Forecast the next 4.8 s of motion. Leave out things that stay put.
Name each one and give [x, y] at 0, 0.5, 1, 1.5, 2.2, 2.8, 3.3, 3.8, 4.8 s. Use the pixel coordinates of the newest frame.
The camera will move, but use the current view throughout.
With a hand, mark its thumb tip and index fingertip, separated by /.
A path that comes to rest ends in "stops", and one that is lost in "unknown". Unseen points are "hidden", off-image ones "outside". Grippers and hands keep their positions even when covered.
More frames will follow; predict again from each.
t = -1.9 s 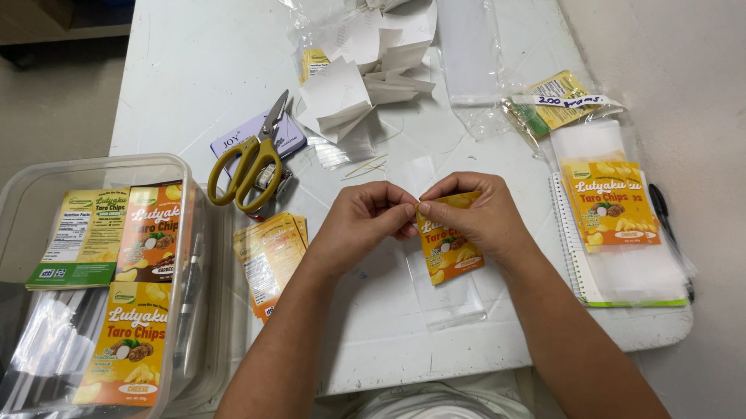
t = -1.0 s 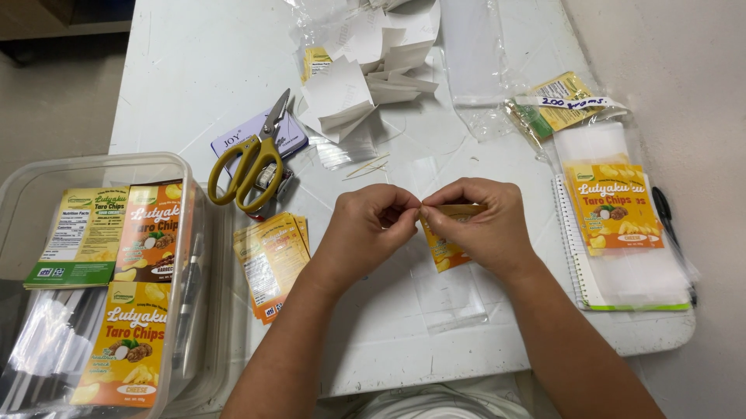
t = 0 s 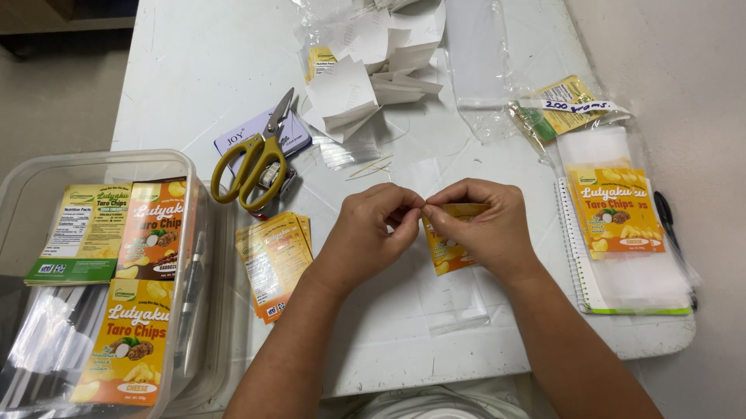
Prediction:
left hand: [418, 212]/[420, 211] [416, 209]/[419, 205] [415, 211]/[419, 208] [415, 212]/[418, 209] [417, 212]/[423, 210] [416, 209]/[419, 204] [414, 209]/[416, 206] [416, 211]/[422, 212] [415, 224]/[419, 226]
right hand: [431, 210]/[431, 204] [429, 209]/[430, 204] [427, 209]/[430, 203] [426, 209]/[429, 204] [428, 211]/[431, 203] [428, 209]/[431, 203] [429, 208]/[430, 203] [428, 215]/[429, 208] [425, 230]/[427, 221]

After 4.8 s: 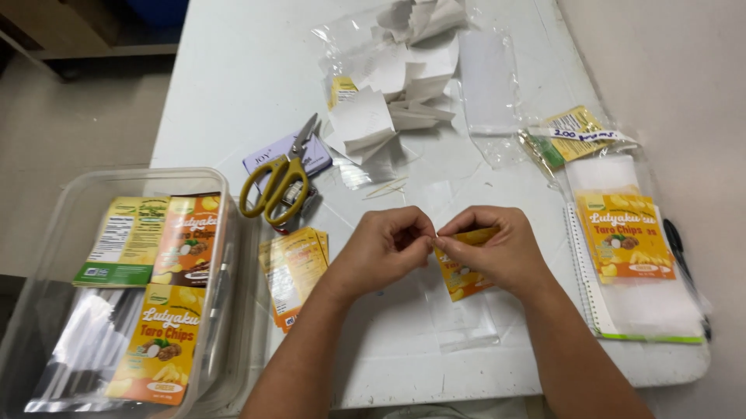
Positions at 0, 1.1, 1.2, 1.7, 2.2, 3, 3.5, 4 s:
yellow taro chips sticker label: [465, 263] [437, 204] [438, 202] [445, 194] [435, 196] [445, 226] [447, 255] [452, 255]
left hand: [429, 243]/[432, 245] [430, 224]/[425, 217] [435, 221]/[425, 217] [410, 200]/[395, 183] [403, 206]/[415, 192] [425, 229]/[411, 207] [422, 270]/[431, 252] [426, 269]/[435, 249]
right hand: [438, 249]/[440, 241] [441, 219]/[439, 207] [441, 219]/[440, 208] [455, 208]/[442, 195] [439, 229]/[442, 190] [449, 234]/[456, 196] [463, 267]/[460, 245] [465, 269]/[464, 246]

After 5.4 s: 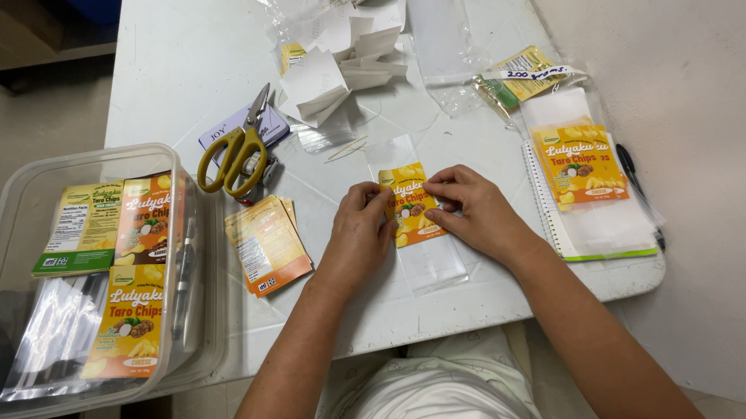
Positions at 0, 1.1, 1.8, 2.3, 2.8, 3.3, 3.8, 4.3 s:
left hand: [390, 219]/[389, 190] [391, 221]/[388, 191] [391, 221]/[390, 192] [391, 221]/[390, 193] [392, 221]/[390, 193] [394, 225]/[392, 197] [364, 210]/[372, 204] [397, 246]/[393, 226]
right hand: [430, 214]/[423, 186] [430, 215]/[421, 189] [429, 215]/[421, 189] [429, 214]/[419, 191] [426, 213]/[416, 191] [417, 202]/[407, 172] [422, 200]/[411, 177] [418, 226]/[410, 186]

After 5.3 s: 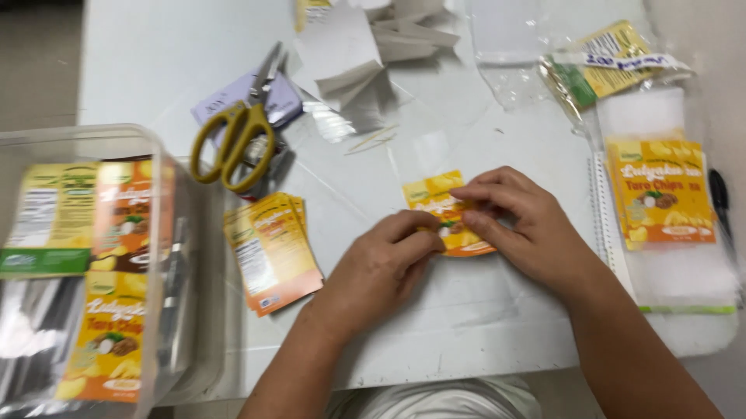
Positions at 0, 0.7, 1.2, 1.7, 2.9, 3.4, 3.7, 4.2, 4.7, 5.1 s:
yellow taro chips sticker label: [449, 215] [479, 274] [465, 254] [474, 241] [475, 274] [468, 285] stops
clear plastic pouch: [452, 223] [480, 266] [447, 234] [462, 224] [469, 259] [463, 269] stops
yellow-handled scissors: [245, 120] [245, 120] [253, 116] [258, 113] [365, 302] [375, 307] stops
left hand: [428, 251]/[439, 253] [443, 279]/[465, 282] [254, 170]/[258, 126] [240, 154]/[238, 136] [358, 365]/[362, 302] [364, 362]/[356, 289] [366, 362]/[358, 288] [367, 362]/[360, 288] [367, 360]/[360, 287] [363, 356]/[359, 285]
right hand: [466, 215]/[454, 193] [468, 251]/[438, 208] [463, 245]/[453, 197] [471, 219]/[468, 178] [459, 235]/[447, 239] [451, 253]/[436, 250] stops

